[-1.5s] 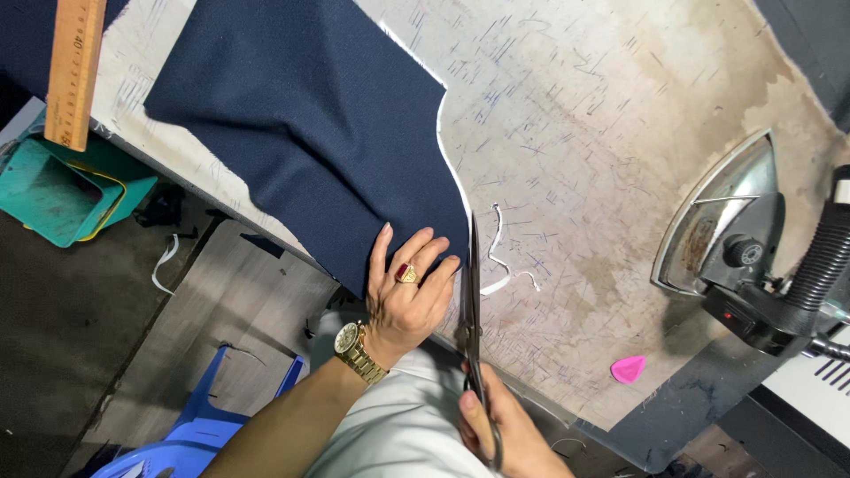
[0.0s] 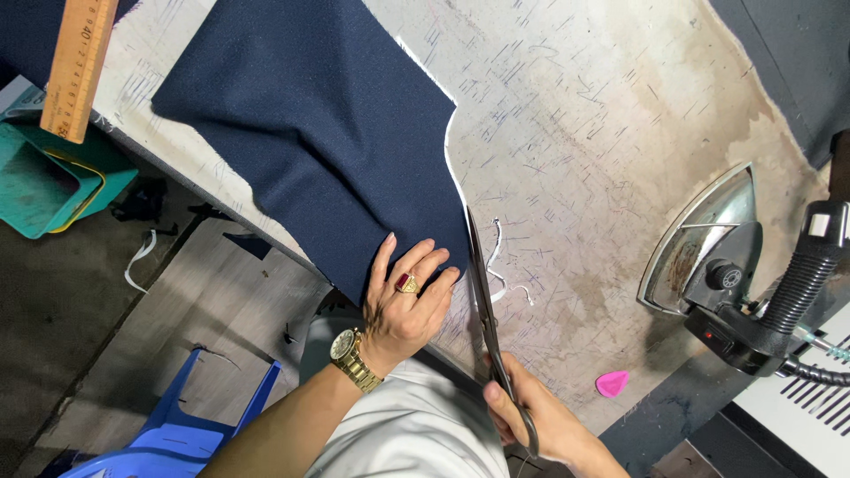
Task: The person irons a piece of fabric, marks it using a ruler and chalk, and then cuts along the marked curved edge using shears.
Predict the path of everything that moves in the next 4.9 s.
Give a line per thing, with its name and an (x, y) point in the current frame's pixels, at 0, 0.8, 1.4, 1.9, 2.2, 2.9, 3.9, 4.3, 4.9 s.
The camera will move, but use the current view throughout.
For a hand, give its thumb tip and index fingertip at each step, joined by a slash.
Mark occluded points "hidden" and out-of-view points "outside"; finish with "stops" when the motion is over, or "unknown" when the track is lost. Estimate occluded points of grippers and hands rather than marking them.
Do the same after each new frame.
navy fabric piece with white backing: (332, 139) (322, 137) (319, 135) (300, 86) (299, 81) (306, 77) (317, 61) (322, 59) (328, 55)
large dark tailor's shears: (490, 328) (506, 308) (498, 289) (494, 292) (485, 285) (447, 283) (426, 269) (415, 262) (401, 240)
left hand: (446, 279)/(454, 272) (444, 278)/(453, 269) (444, 282)/(451, 270) (451, 224)/(412, 158) (432, 196)/(432, 197) (423, 190)/(426, 198) (412, 186)/(403, 185) (407, 188)/(401, 177) (398, 177)/(420, 166)
right hand: (486, 390)/(480, 380) (507, 367)/(512, 373) (494, 348)/(498, 348) (497, 355)/(501, 362) (479, 345)/(482, 351) (422, 334)/(426, 343) (391, 317)/(395, 326) (381, 310)/(380, 312) (348, 277)/(355, 286)

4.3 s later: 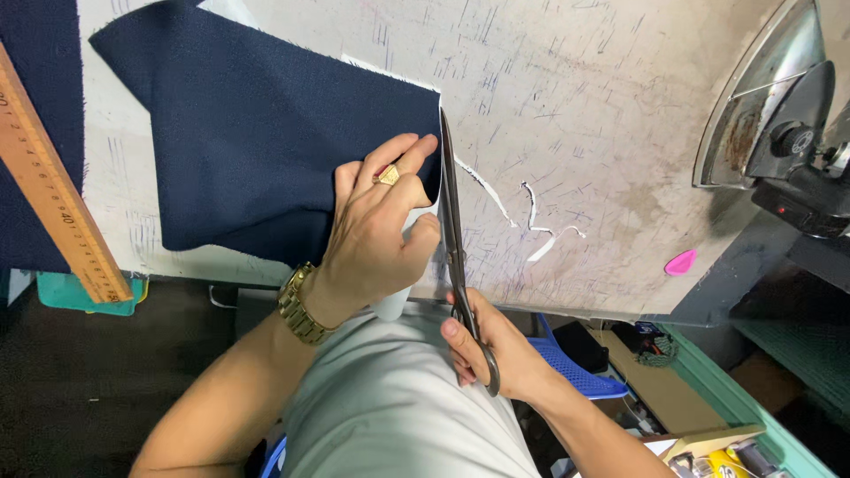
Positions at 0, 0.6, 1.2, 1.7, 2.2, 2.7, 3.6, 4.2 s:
navy fabric piece with white backing: (276, 138) (279, 130) (297, 188) (313, 203) stops
large dark tailor's shears: (456, 259) (433, 244) (539, 297) (540, 274) (525, 265) (522, 268) (508, 251) (506, 250)
left hand: (422, 220)/(413, 216) (410, 217)/(425, 191) (438, 307)/(436, 300) (445, 308)/(440, 318) stops
right hand: (446, 324)/(443, 315) (404, 305)/(412, 304) (558, 373)/(534, 342) (564, 342)/(563, 324) (540, 337)/(535, 297) (541, 338)/(534, 317) (519, 329)/(527, 301) (517, 328)/(528, 304)

